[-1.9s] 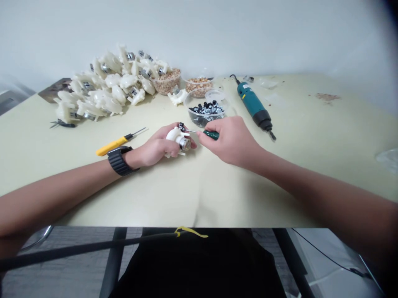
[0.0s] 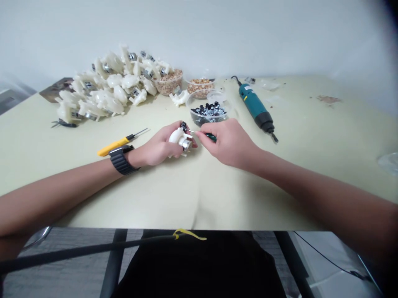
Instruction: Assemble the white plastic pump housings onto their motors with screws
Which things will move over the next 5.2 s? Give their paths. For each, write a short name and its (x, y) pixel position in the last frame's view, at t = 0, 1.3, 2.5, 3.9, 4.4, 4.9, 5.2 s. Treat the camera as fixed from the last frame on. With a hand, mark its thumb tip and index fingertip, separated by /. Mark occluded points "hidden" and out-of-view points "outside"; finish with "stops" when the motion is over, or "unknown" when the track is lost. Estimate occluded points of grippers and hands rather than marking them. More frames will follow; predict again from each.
small green screwdriver: (207, 135) (208, 132) (206, 131) (205, 132) (207, 132) (198, 132) (207, 133)
right hand: (198, 134)/(207, 146) (205, 136)/(207, 137) (205, 133)/(210, 135) (202, 133)/(206, 141) (199, 134)/(205, 141) (199, 135)/(207, 141) (200, 133)/(211, 146)

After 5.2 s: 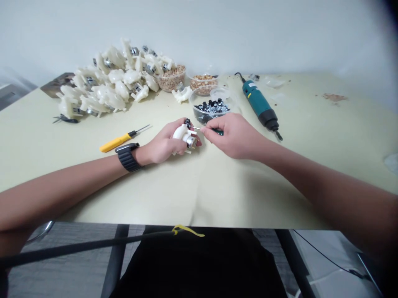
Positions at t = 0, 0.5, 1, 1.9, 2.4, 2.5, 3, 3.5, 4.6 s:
white pump housing with motor: (185, 135) (182, 135) (182, 135) (183, 135) (184, 135) (183, 134) (178, 125) (189, 135) (209, 144)
small green screwdriver: (210, 130) (208, 126) (211, 130) (198, 130) (207, 130) (202, 130) (211, 132) (213, 139) (197, 153)
left hand: (186, 152)/(193, 137) (180, 150)/(190, 133) (179, 150)/(189, 136) (182, 150)/(190, 137) (184, 151)/(192, 138) (185, 151)/(192, 137) (184, 136)/(182, 124) (204, 147)/(188, 128) (197, 135)/(193, 150)
right hand: (203, 131)/(214, 144) (209, 130)/(210, 141) (206, 134)/(209, 137) (202, 133)/(206, 139) (202, 133)/(211, 144) (201, 133)/(209, 142) (216, 140)/(207, 127) (196, 141)/(193, 130) (211, 140)/(206, 137)

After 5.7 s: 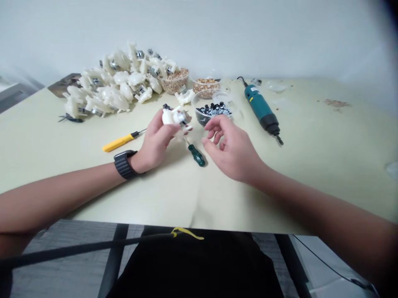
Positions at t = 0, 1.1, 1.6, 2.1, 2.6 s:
white pump housing with motor: (173, 118) (178, 135) (180, 137) (182, 139) (187, 145)
small green screwdriver: (193, 151) (209, 133) (207, 135) (208, 136) (221, 129)
left hand: (180, 125)/(180, 117) (174, 148)/(183, 133) (176, 149)/(185, 134) (180, 152)/(189, 139) (191, 149)/(187, 132)
right hand: (200, 143)/(204, 133) (205, 136)/(206, 138) (203, 139)/(205, 138) (201, 137)/(206, 147) (212, 127)/(217, 138)

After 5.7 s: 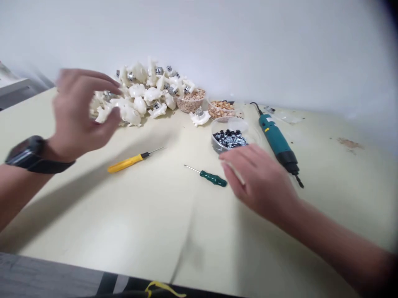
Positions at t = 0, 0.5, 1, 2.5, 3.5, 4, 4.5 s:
small green screwdriver: (206, 175) (206, 175) (206, 175) (206, 175) (207, 175) (221, 168) (219, 173)
small black clamp with screw: hidden hidden hidden (226, 123) (191, 147) (196, 156) (199, 162)
left hand: (135, 117)/(133, 97) (181, 151)/(188, 148) (181, 148)/(184, 151) (185, 147)/(191, 142) (199, 146)/(188, 146) (205, 159)/(197, 157) (207, 165)/(196, 165)
right hand: (228, 163)/(220, 163) (221, 132)/(220, 133) (233, 136)/(221, 134) (230, 125)/(225, 123) (208, 178)/(208, 176) (220, 164)/(219, 175) (217, 169)/(217, 182)

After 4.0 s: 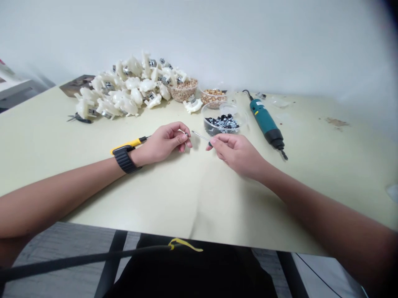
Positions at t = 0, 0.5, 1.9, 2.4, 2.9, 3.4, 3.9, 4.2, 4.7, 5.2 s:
small green screwdriver: (210, 143) (209, 149) (210, 153) (210, 153) (209, 153) (207, 152) (209, 151) stops
small black clamp with screw: (187, 135) (190, 140) (187, 140) (187, 141) (188, 141) (188, 142) (186, 143) (186, 143) (188, 143) (189, 147)
left hand: (194, 135)/(189, 137) (196, 140)/(188, 144) (181, 140)/(188, 143) (184, 140)/(188, 142) (183, 140)/(187, 143) (180, 142)/(186, 145) (178, 145)/(185, 147) (179, 146)/(185, 147) (179, 145)/(185, 146) (185, 149)/(185, 151)
right hand: (208, 139)/(209, 151) (206, 144)/(208, 157) (207, 144)/(206, 161) (205, 145)/(206, 161) (204, 146)/(205, 161) (203, 148)/(203, 163) (202, 149)/(208, 164) (202, 152)/(212, 162) (203, 147)/(209, 158) (207, 156)/(215, 159)

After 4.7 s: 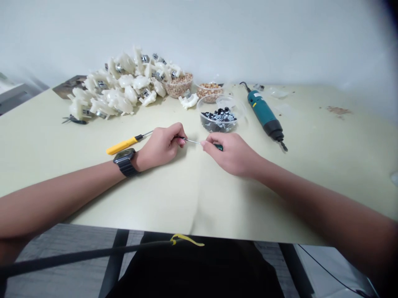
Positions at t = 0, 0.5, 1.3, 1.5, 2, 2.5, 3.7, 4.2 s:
left hand: (176, 142)/(182, 143) (182, 145)/(183, 147) (184, 145)/(183, 147) stops
right hand: (200, 142)/(207, 153) (204, 151)/(212, 154) (205, 151)/(214, 153) (205, 148)/(215, 150) (205, 149)/(214, 151) (205, 149)/(214, 154) (205, 146)/(213, 147) (204, 149)/(215, 150)

